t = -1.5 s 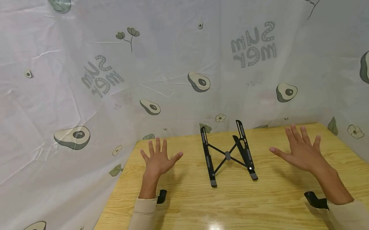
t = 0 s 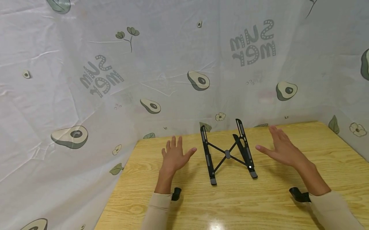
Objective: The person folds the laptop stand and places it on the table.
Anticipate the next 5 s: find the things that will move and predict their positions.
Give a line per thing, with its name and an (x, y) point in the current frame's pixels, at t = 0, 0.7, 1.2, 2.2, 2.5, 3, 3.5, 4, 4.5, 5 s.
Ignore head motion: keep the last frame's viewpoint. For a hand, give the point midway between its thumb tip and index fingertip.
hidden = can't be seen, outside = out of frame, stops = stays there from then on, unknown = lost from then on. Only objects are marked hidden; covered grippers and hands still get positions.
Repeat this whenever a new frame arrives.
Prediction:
left hand: (184, 142) (192, 140) (197, 138) (201, 137) (200, 141) (201, 142) (201, 148) stops
right hand: (259, 136) (248, 136) (242, 137) (239, 136) (239, 139) stops

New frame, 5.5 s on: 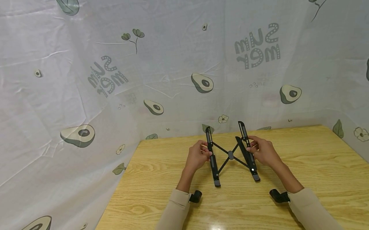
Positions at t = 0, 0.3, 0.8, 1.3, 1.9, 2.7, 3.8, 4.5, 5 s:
left hand: (206, 149) (206, 149) (207, 149) (210, 149) (211, 149) (213, 149) (215, 150) stops
right hand: (242, 142) (243, 142) (242, 142) (239, 144) (238, 144) (236, 145) (234, 146) (233, 146) (231, 147)

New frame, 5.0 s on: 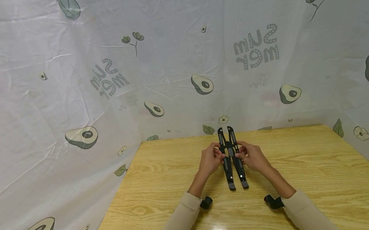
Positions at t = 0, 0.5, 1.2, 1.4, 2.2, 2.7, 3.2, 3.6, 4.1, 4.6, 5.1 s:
left hand: (218, 151) (219, 151) (221, 151) (221, 151) (222, 151) (223, 154) (223, 161) (235, 183) (241, 185) (232, 177) (226, 174)
right hand: (232, 147) (232, 148) (231, 149) (230, 149) (229, 149) (229, 150) (232, 143) (229, 137) (225, 134) stops

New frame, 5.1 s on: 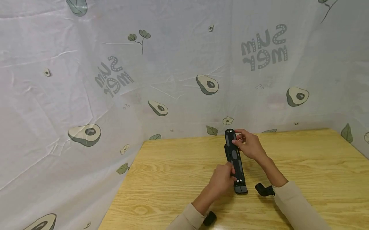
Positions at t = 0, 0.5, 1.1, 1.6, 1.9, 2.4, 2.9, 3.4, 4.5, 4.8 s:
left hand: (230, 176) (229, 176) (227, 173) (229, 171) (228, 171) (227, 171) (227, 171) (225, 169) (221, 166) (221, 166)
right hand: (229, 136) (230, 136) (231, 136) (231, 136) (232, 136) (234, 136) (235, 137) (237, 136) (240, 140) (241, 141)

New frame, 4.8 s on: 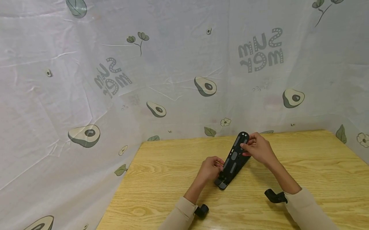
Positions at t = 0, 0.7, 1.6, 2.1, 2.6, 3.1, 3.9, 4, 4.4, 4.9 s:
left hand: (219, 167) (215, 163) (215, 160) (216, 159) (216, 160) (216, 160) (217, 161) (217, 162) (217, 168) (214, 173)
right hand: (239, 142) (240, 145) (242, 149) (242, 150) (242, 153) (243, 155) (246, 157) (246, 157) (249, 156) (253, 156)

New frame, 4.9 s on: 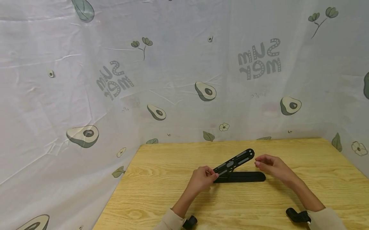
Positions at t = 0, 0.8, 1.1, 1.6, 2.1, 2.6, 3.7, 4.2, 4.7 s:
left hand: (213, 176) (213, 172) (213, 170) (213, 166) (214, 162) (214, 160) (213, 157) (215, 156) (217, 156)
right hand: (251, 161) (250, 165) (250, 166) (251, 170) (251, 173) (249, 177) (239, 188) (236, 191) (234, 192)

